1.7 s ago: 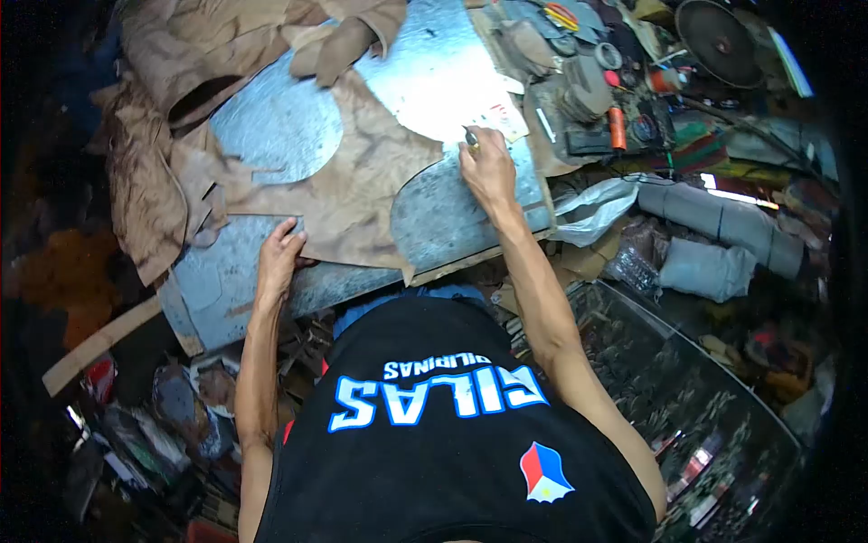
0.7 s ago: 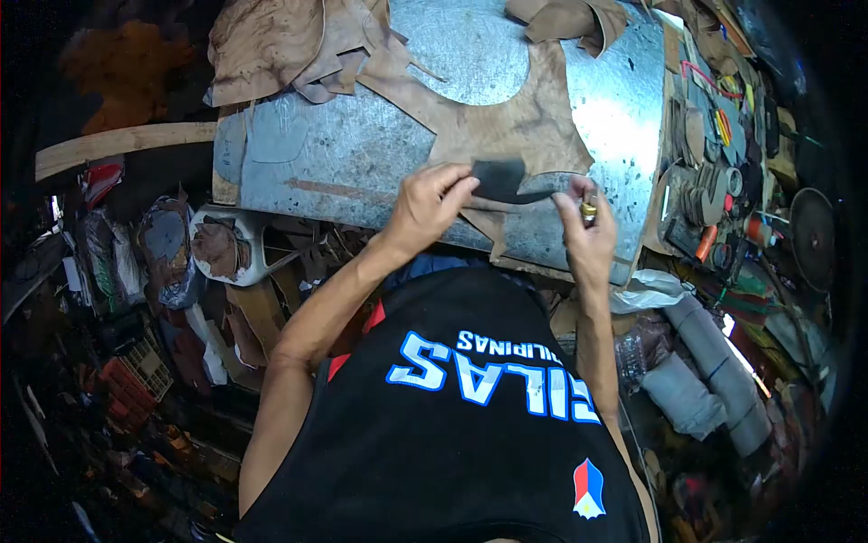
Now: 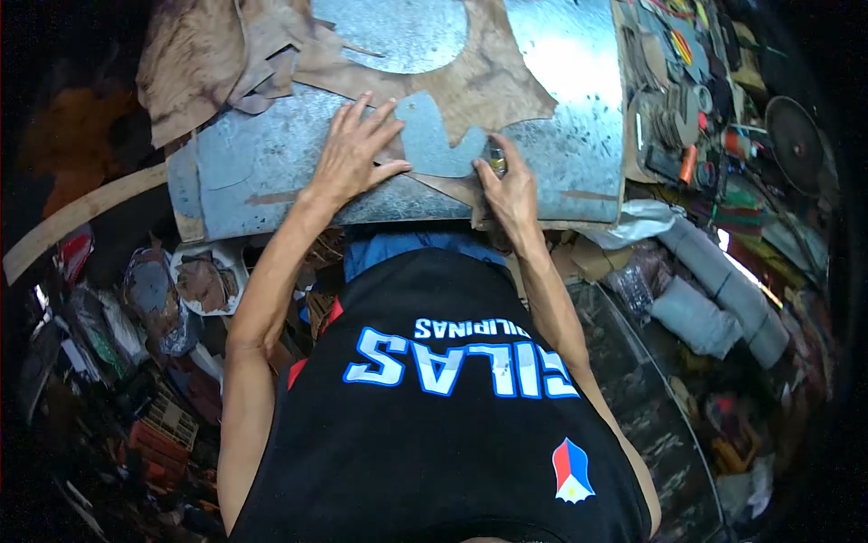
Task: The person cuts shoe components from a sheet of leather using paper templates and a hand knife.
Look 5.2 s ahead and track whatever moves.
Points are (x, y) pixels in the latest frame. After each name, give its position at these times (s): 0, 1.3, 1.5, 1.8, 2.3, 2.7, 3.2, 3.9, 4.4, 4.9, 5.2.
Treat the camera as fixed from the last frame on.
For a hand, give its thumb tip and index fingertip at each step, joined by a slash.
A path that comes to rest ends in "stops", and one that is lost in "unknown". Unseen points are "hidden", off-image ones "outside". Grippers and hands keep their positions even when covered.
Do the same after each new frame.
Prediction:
brass-collared hand knife: (496, 159) (493, 180) (492, 179) (492, 179) hidden hidden hidden (413, 214) (465, 136) (409, 99) (410, 101)
left hand: (404, 166)/(400, 123) (406, 175)/(396, 119) (405, 173)/(396, 119) (408, 175)/(407, 130) (418, 167)/(422, 144) (498, 141)/(458, 111) (492, 156)/(455, 110) (483, 170)/(478, 135) (429, 166)/(425, 144) (427, 165)/(414, 125) (427, 165)/(413, 125)
right hand: (478, 161)/(491, 139) (477, 177)/(487, 149) (478, 176)/(487, 148) (483, 181)/(490, 149) (508, 227)/(506, 195) (406, 143)/(410, 124) (395, 133)/(397, 118) (417, 226)/(419, 209) (467, 143)/(462, 125) (417, 101)/(405, 93) (419, 100)/(406, 93)

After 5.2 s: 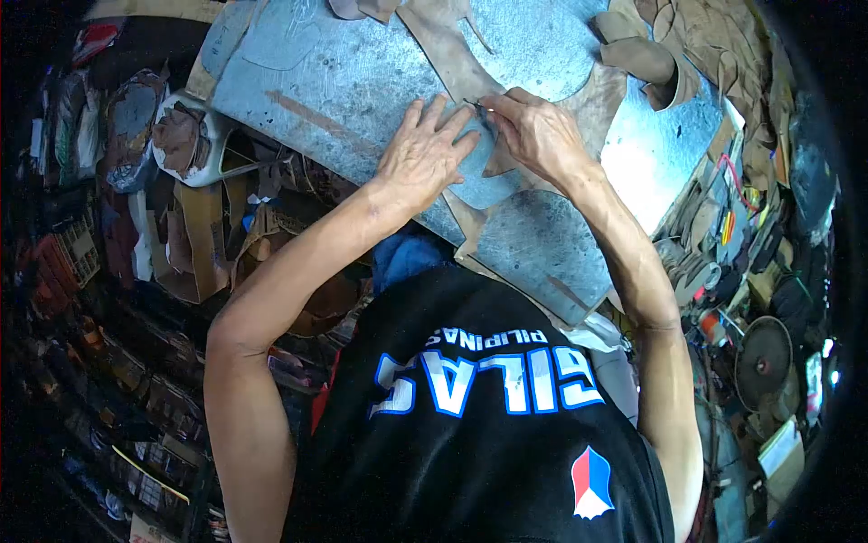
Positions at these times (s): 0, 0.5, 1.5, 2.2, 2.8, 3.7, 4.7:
brass-collared hand knife: (488, 111) (523, 113) (504, 131) (491, 176) (481, 199) hidden hidden
left hand: (457, 176)/(472, 133) (458, 174)/(474, 133) (458, 173)/(485, 134) (459, 173)/(488, 135) (459, 174)/(485, 136) (458, 173)/(487, 138) (445, 156)/(480, 139)
right hand: (497, 117)/(490, 102) (532, 117)/(521, 103) (510, 147)/(516, 127) (490, 188)/(500, 173) (482, 209)/(492, 195) (557, 173)/(537, 159) (460, 209)/(449, 182)

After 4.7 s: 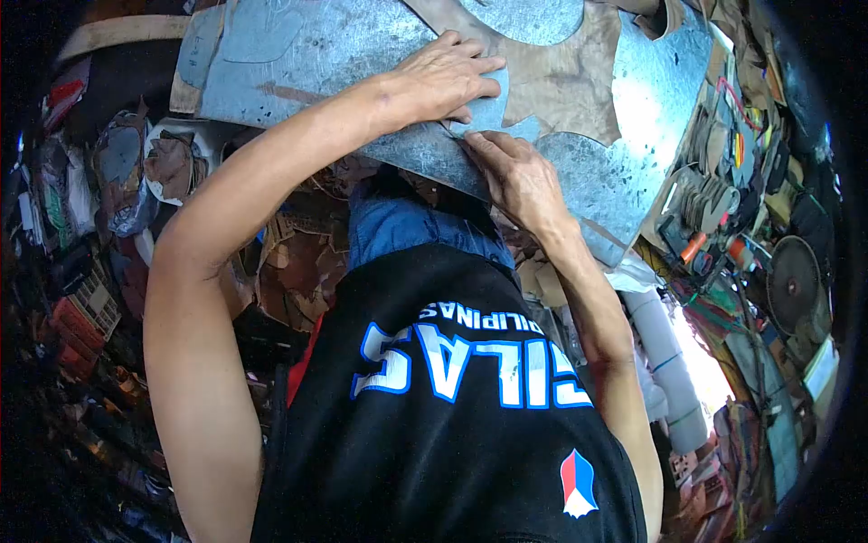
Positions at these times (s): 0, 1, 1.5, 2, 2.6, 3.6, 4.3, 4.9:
brass-collared hand knife: hidden hidden hidden hidden (557, 136) (554, 150) (532, 167) (504, 180)
left hand: (459, 113)/(491, 89) (480, 131)/(494, 91) (479, 130)/(493, 91) (494, 134)/(498, 95) (507, 139)/(528, 122) (508, 136)/(534, 122) (510, 145)/(535, 126) (508, 146)/(530, 125)
right hand: (488, 162)/(472, 136) (517, 181)/(505, 156) (542, 179)/(524, 160) (554, 162)/(532, 151) (563, 150)/(563, 127) (558, 164)/(557, 146) (533, 171)/(544, 160) (504, 184)/(518, 176)

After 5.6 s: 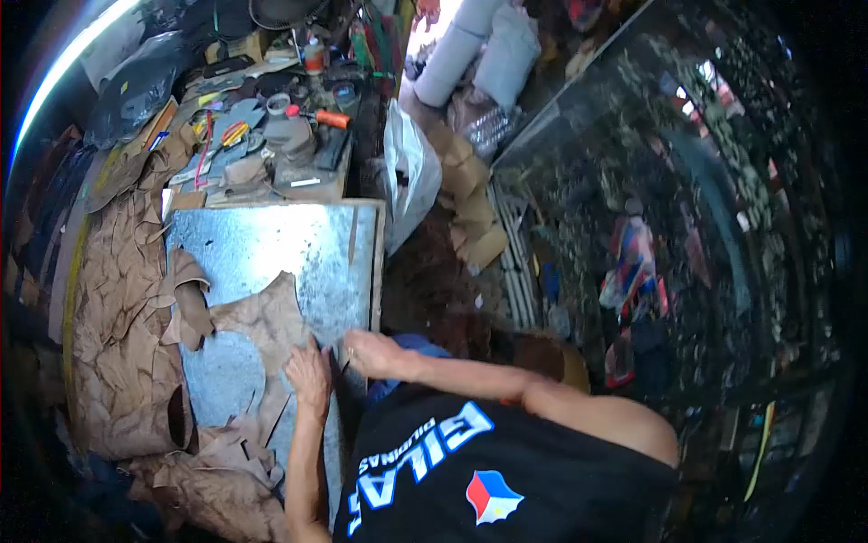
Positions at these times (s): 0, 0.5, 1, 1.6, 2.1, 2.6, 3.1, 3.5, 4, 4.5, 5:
brass-collared hand knife: (349, 354) (343, 336) (341, 364) (333, 352) (328, 340) (343, 337) (368, 262) (338, 250) (359, 218) (350, 213) (339, 214)
notched paper shoe template: (294, 378) (294, 378) (294, 378) (294, 378) (311, 377) (329, 379) (343, 315) (305, 294) (323, 252) (328, 257) (322, 271)
notched tan leather shoe piece: hidden hidden hidden hidden hidden hidden hidden (306, 318) (260, 235) stops
left hand: (326, 350)/(307, 337) (325, 347)/(306, 335) (320, 347)/(307, 345) (314, 395)/(285, 383) (326, 399)/(286, 384) (289, 350)/(269, 338) (314, 351)/(298, 339) (278, 312)/(286, 302) (247, 244)/(243, 244) (321, 289)/(307, 264) (284, 357)/(273, 358)
right hand: (351, 354)/(348, 344) (344, 349)/(348, 337) (347, 368)/(346, 361) (335, 355)/(324, 340) (318, 352)/(324, 349) (338, 352)/(345, 349) (362, 282)/(362, 277) (329, 263)/(329, 258) (349, 230)/(352, 228) (344, 227)/(335, 228) (331, 232)/(333, 231)

